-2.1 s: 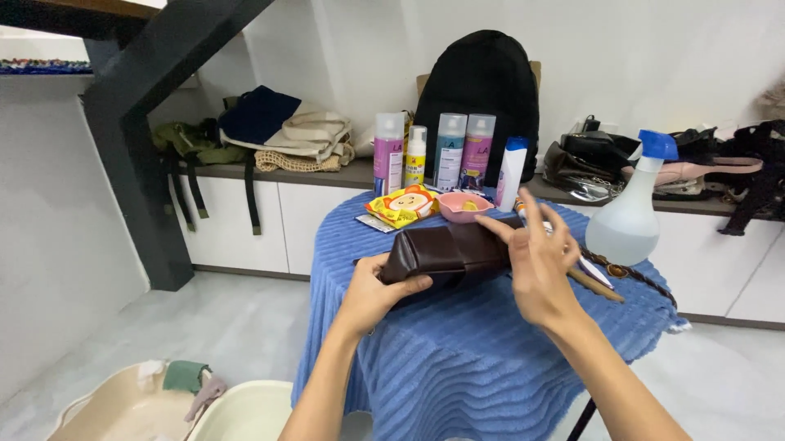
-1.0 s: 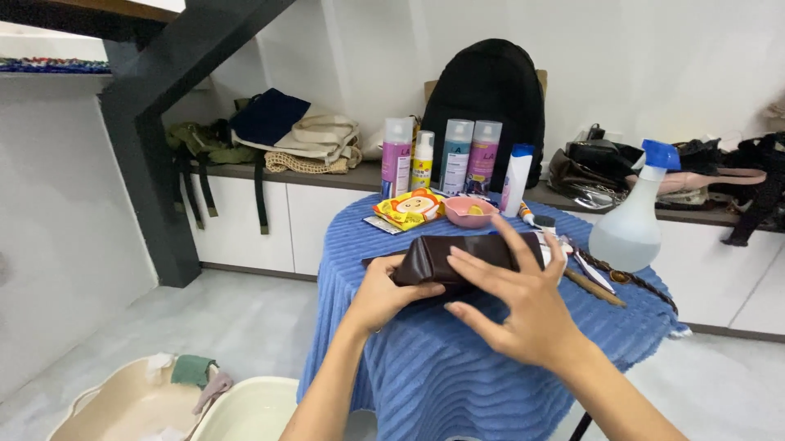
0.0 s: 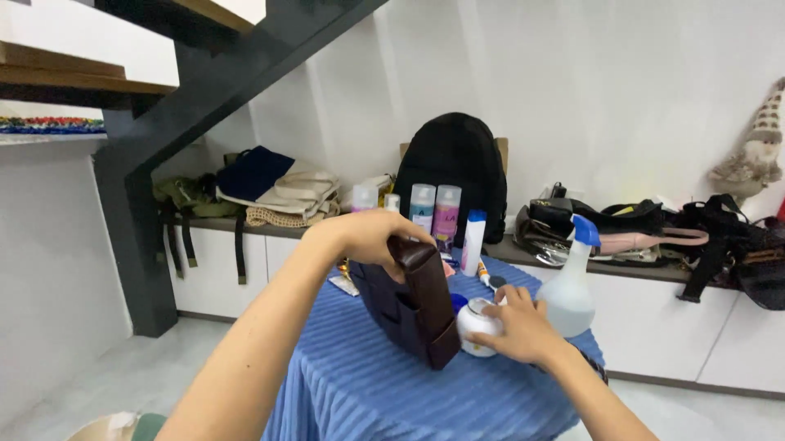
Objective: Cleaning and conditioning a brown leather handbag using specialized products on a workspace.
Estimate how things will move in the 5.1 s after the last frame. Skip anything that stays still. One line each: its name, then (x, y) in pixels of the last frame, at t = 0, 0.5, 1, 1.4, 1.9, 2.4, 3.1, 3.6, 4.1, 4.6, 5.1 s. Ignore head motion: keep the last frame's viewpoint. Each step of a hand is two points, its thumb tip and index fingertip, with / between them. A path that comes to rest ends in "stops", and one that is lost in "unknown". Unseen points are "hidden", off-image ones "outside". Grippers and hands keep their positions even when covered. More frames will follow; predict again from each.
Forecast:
dark brown leather handbag: (407, 301) (408, 295) (397, 291) (395, 263) (406, 296) (405, 299) (410, 304) (413, 305) (422, 299) (418, 294) (410, 292)
left hand: (406, 285)/(437, 247) (432, 289)/(462, 255) (407, 294)/(415, 248) (397, 265)/(361, 252) (399, 299)/(375, 293) (409, 328)/(384, 308) (413, 333)/(392, 303) (411, 332)/(398, 304) (417, 331)/(401, 294) (411, 322)/(397, 290) (406, 315)/(395, 292)
right hand: (471, 337)/(486, 318) (477, 324)/(495, 307) (483, 309)/(493, 289) (492, 285)/(497, 278) (499, 260)/(468, 271) (425, 281)/(415, 269) (411, 332)/(414, 290) (405, 330)/(415, 281) (411, 351)/(424, 288) (388, 350)/(409, 284) (380, 318)/(402, 271)

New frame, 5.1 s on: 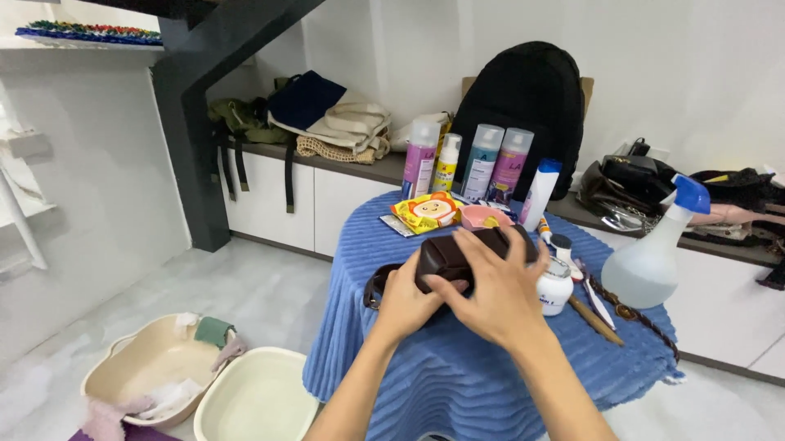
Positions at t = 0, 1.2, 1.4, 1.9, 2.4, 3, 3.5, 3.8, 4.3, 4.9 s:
dark brown leather handbag: (464, 258) (480, 270) (475, 268) (477, 268) (473, 269) (475, 269) (489, 273) stops
left hand: (459, 282)/(446, 256) (472, 298)/(456, 270) (478, 294)/(457, 265) (476, 293)/(462, 259) (475, 293)/(461, 265) (472, 290)/(460, 261) (472, 301)/(464, 265) (475, 302)/(462, 261) (480, 299)/(464, 263) (481, 291)/(457, 248)
right hand: (431, 282)/(456, 236) (452, 321)/(455, 258) (474, 298)/(479, 254) (470, 290)/(479, 248) (461, 297)/(470, 250) (458, 294)/(477, 244) (453, 344)/(458, 282) (488, 317)/(505, 262) (484, 342)/(491, 282) (557, 284)/(575, 277)

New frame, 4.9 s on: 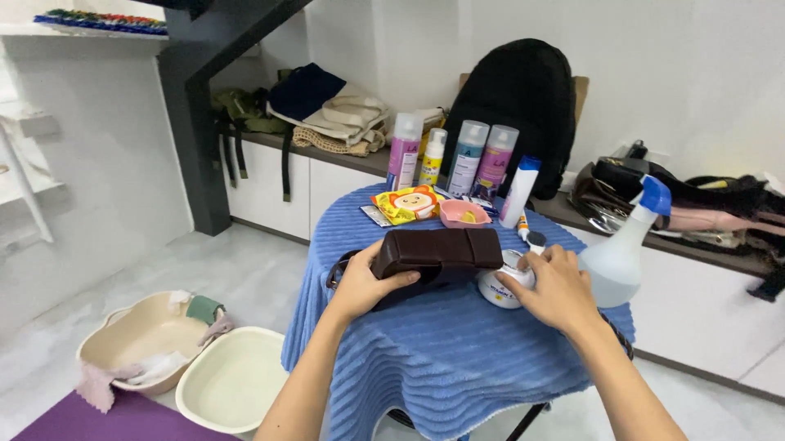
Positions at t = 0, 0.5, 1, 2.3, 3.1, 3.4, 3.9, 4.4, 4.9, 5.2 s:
left hand: (419, 277)/(405, 237) (418, 277)/(410, 246) (417, 277)/(411, 247) (418, 279)/(413, 254) (416, 277)/(409, 252) (417, 278)/(409, 253) (418, 277)/(411, 251) (419, 276)/(411, 251) (416, 278)/(408, 249) (415, 278)/(404, 246)
right hand: (501, 277)/(523, 272) (501, 274)/(520, 269) (498, 275)/(520, 273) (475, 310)/(476, 305) (517, 275)/(533, 268) (505, 275)/(523, 275) (504, 271)/(524, 275) (510, 272)/(534, 267) (494, 265)/(491, 261) (466, 278)/(474, 270)

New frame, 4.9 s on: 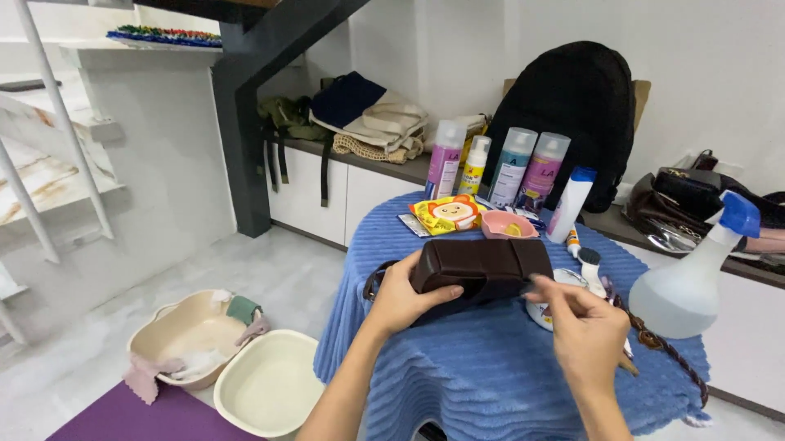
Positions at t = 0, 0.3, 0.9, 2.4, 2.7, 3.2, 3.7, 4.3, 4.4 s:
dark brown leather handbag: (478, 272) (475, 268) (473, 270) (460, 267) (462, 268) (454, 262) (470, 270) (453, 263) (452, 263)
left hand: (458, 293)/(448, 259) (456, 293)/(443, 256) (452, 295)/(444, 257) (452, 276)/(441, 262) (451, 273)/(439, 260) (448, 289)/(443, 267) (452, 283)/(448, 261) stops
right hand: (547, 283)/(543, 278) (514, 295)/(524, 288) (466, 309)/(496, 276) (477, 282)/(501, 262) (478, 302)/(496, 267) (441, 315)/(474, 244) (467, 313)/(480, 279) (459, 312)/(479, 246) (458, 312)/(489, 263)

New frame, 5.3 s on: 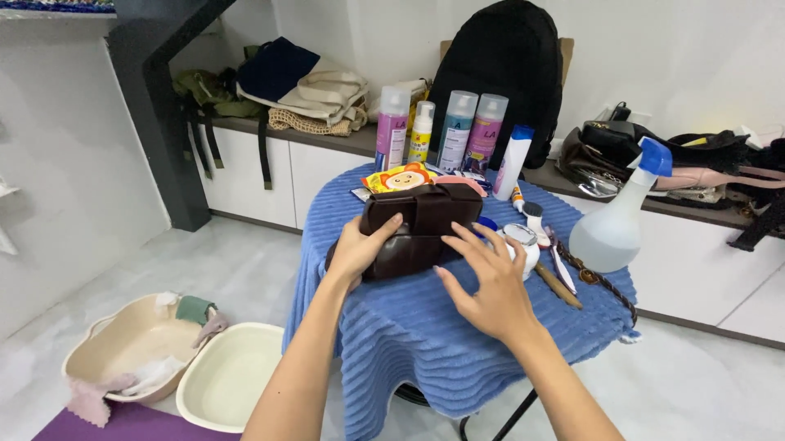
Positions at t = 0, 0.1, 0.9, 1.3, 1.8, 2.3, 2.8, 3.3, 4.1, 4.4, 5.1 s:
dark brown leather handbag: (417, 229) (419, 228) (423, 230) (429, 228) (431, 232) (423, 232) (430, 236) (445, 239) (441, 226) (433, 229) (413, 251)
left hand: (409, 214)/(390, 220) (411, 208)/(389, 215) (413, 248)/(371, 202) (441, 218)/(375, 156) (431, 259)/(387, 170) (421, 253)/(395, 194) (435, 258)/(406, 195) (461, 252)/(423, 200) (446, 235)/(449, 224) (435, 266)/(398, 187) (393, 263)/(387, 205)
right hand: (439, 271)/(442, 238) (434, 268)/(436, 234) (429, 265)/(459, 211) (453, 255)/(490, 210) (441, 263)/(479, 219) (414, 248)/(447, 182) (451, 267)/(459, 218) (507, 266)/(522, 241) (497, 264)/(517, 240) (498, 261)/(498, 252) (496, 246)/(516, 250)

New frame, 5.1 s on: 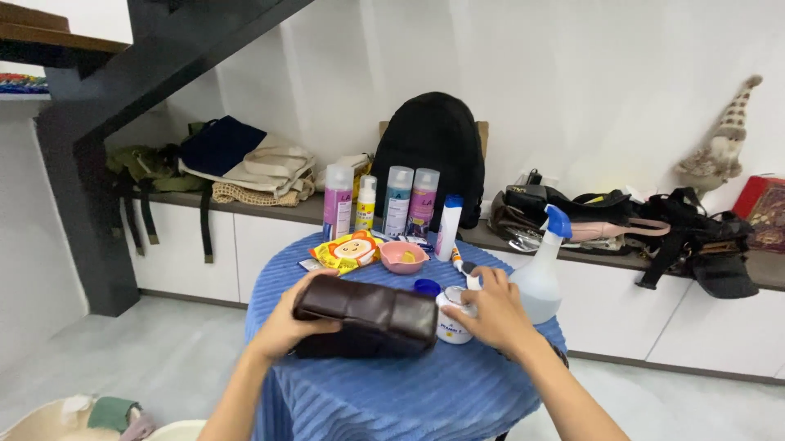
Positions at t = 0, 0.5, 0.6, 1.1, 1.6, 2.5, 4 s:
dark brown leather handbag: (365, 318) (384, 319) (383, 324) (377, 327) stops
left hand: (345, 333)/(338, 273) (350, 299)/(372, 249) (348, 290)/(359, 268) (339, 286)/(347, 276) stops
right hand: (446, 307)/(465, 309) (446, 306)/(465, 305) (448, 305)/(465, 300) (449, 289)/(466, 321) (451, 281)/(472, 316) (439, 285)/(465, 327) (461, 292)/(461, 293)

